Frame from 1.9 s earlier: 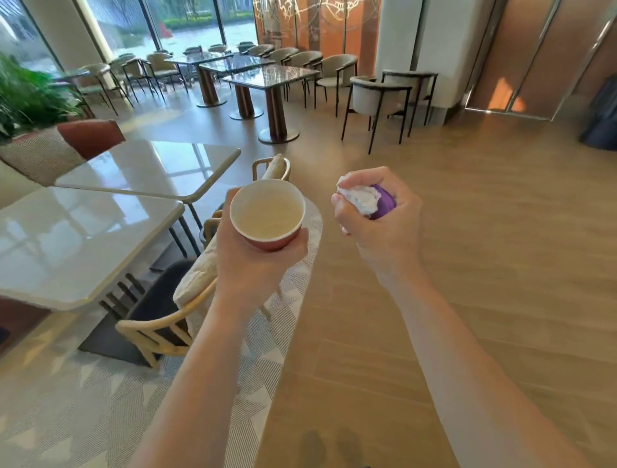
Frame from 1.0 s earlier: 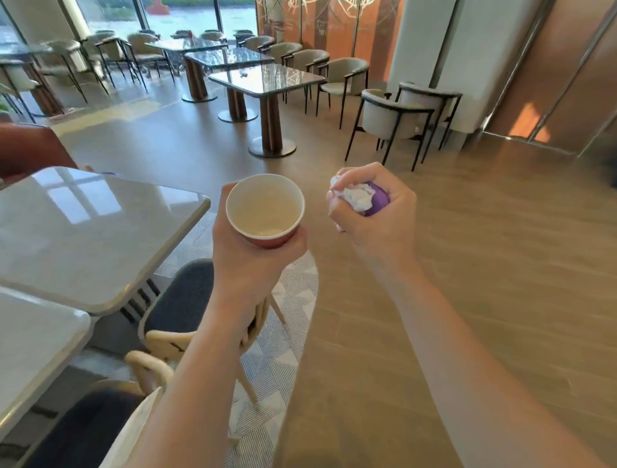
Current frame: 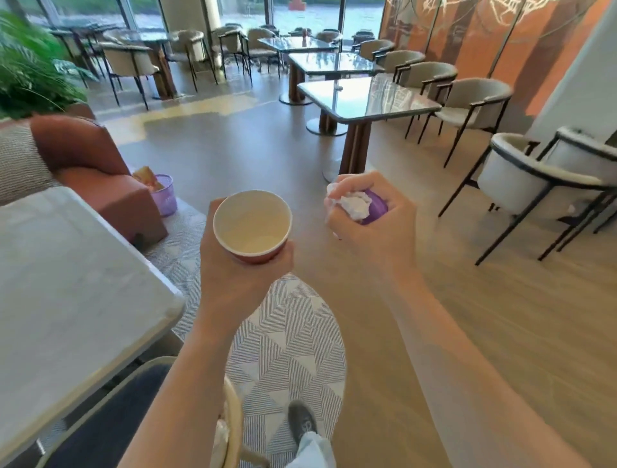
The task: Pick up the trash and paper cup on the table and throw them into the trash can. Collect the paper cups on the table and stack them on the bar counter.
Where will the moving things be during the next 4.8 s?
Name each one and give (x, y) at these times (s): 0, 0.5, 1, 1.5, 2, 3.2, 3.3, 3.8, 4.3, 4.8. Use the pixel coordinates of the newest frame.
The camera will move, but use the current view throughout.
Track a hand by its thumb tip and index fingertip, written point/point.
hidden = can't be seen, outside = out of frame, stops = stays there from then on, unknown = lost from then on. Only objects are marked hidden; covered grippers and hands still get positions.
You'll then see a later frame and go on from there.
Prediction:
red paper cup: (253, 227) (225, 111) (208, 69) (161, 62) (123, 41) (133, 138) (133, 144) (103, 97) (102, 51) (160, 56)
crumpled white tissue and purple wrapper: (360, 206) (271, 83) (239, 46) (186, 37) (143, 22) (144, 141) (148, 146) (148, 146) hidden hidden
left hand: (293, 247)/(257, 210) (250, 125)/(224, 96) (224, 77)/(204, 61) (175, 65)/(157, 55) (135, 46)/(120, 34) (139, 137)/(129, 137) (140, 143)/(130, 143) (113, 101)/(98, 91) (108, 56)/(98, 47) (155, 54)/(153, 57)
right hand: (327, 207)/(334, 198) (256, 100)/(259, 89) (228, 63)/(230, 53) (178, 54)/(180, 45) (138, 39)/(140, 30) (142, 147)/(140, 144) (145, 155)/(142, 150) (112, 93)/(109, 87) (106, 40)/(95, 38) (145, 40)/(127, 37)

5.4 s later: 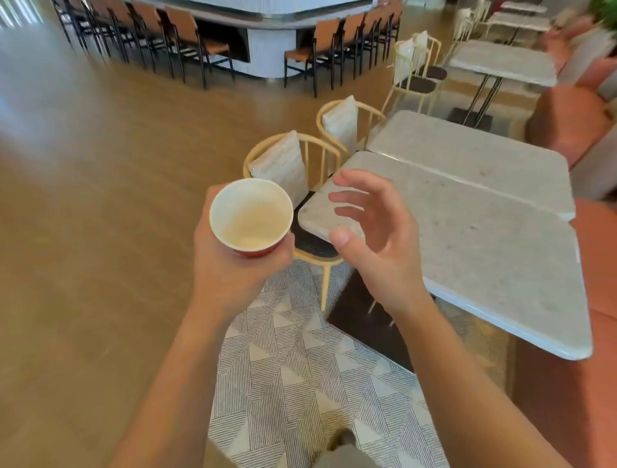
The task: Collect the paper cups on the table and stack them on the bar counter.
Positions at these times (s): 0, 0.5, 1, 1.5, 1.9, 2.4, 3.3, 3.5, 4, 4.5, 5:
red paper cup: (252, 217) (229, 83) (117, 59) (133, 29) outside outside outside outside outside outside outside
left hand: (292, 237)/(251, 195) (259, 92)/(228, 69) (144, 72)/(115, 45) (151, 39)/(133, 19) (181, 5)/outside (197, 1)/outside outside outside outside outside outside
right hand: (334, 217)/(346, 174) (269, 80)/(275, 65) (158, 43)/(165, 31) (162, 21)/(171, 12) outside outside outside outside outside outside outside

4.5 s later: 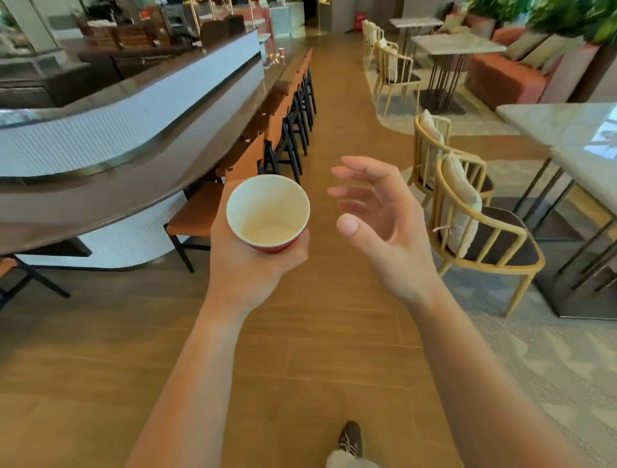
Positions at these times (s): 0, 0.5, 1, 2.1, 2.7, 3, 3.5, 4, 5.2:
red paper cup: (268, 213) (314, 87) (313, 43) (323, 26) (318, 17) (323, 15) (325, 11) (318, 5) (319, 5)
left hand: (311, 231)/(273, 179) (337, 102)/(316, 70) (327, 48)/(315, 34) (332, 29)/(324, 21) (325, 19)/(319, 13) (329, 17)/(323, 12) (330, 12)/(325, 8) (322, 6)/(318, 2) (323, 7)/(318, 2)
right hand: (345, 201)/(348, 160) (355, 68)/(356, 64) (339, 27)/(341, 27) (338, 15)/(337, 16) (329, 8)/(329, 9) (333, 6)/(333, 7) (333, 3)/(332, 5) outside outside

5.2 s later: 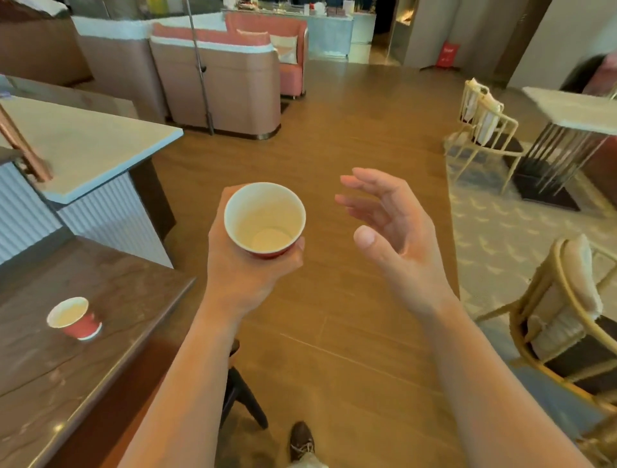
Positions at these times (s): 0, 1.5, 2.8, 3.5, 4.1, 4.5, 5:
red paper cup: (265, 221) (251, 52) (181, 16) (133, 4) outside outside outside
left hand: (312, 239)/(269, 187) (263, 60)/(250, 41) (190, 19)/(179, 11) (142, 8)/outside outside (98, 1)/outside outside
right hand: (357, 216)/(354, 171) (273, 38)/(267, 40) (192, 8)/(188, 9) (144, 2)/outside outside outside outside

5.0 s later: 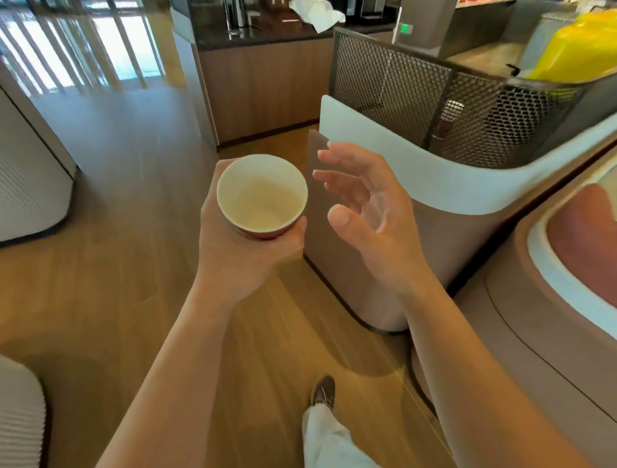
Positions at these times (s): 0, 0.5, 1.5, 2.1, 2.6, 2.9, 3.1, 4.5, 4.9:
red paper cup: (262, 197) (258, 74) (238, 21) (312, 2) (392, 0) (408, 17) (412, 30) (430, 122) (430, 112)
left hand: (307, 217)/(257, 158) (284, 75)/(260, 42) (247, 16)/outside (318, 3)/outside outside (402, 17)/(423, 19) (406, 29)/(428, 34) (434, 120)/(451, 126) (460, 69)/(475, 73)
right hand: (331, 188)/(330, 147) (295, 32)/(294, 32) outside/(256, 0) outside outside/(410, 5) (401, 6)/(422, 18) (407, 18)/(425, 32) (430, 111)/(436, 127) (452, 74)/(466, 85)

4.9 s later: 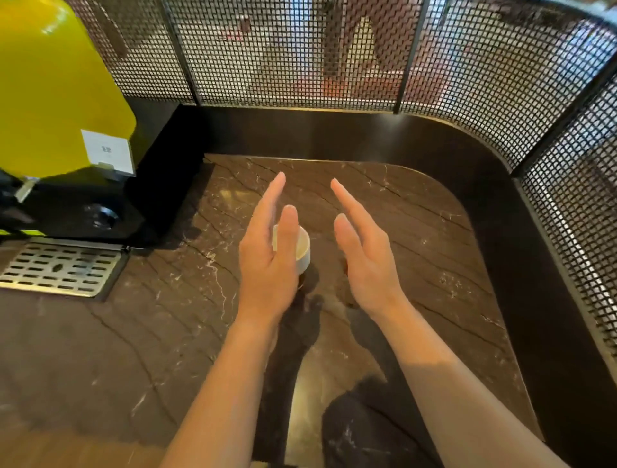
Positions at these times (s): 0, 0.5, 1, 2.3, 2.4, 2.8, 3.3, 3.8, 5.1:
red paper cup: (363, 261) (362, 264) (362, 264) (319, 280) (320, 282) (320, 282) (320, 282) (320, 282) hidden
stack of red paper cups: (297, 252) (291, 244) (372, 218) (318, 252) (319, 252) (315, 257) (315, 257) (315, 257) hidden
left hand: (289, 207)/(281, 176) (268, 232)/(264, 212) (369, 210)/(354, 173) (311, 243)/(295, 221) (310, 242)/(292, 221) (356, 293)/(308, 216) unknown
right hand: (328, 215)/(332, 183) (301, 238)/(307, 210) (417, 215)/(398, 187) (333, 250)/(336, 226) (332, 250)/(340, 225) (436, 258)/(413, 197) unknown

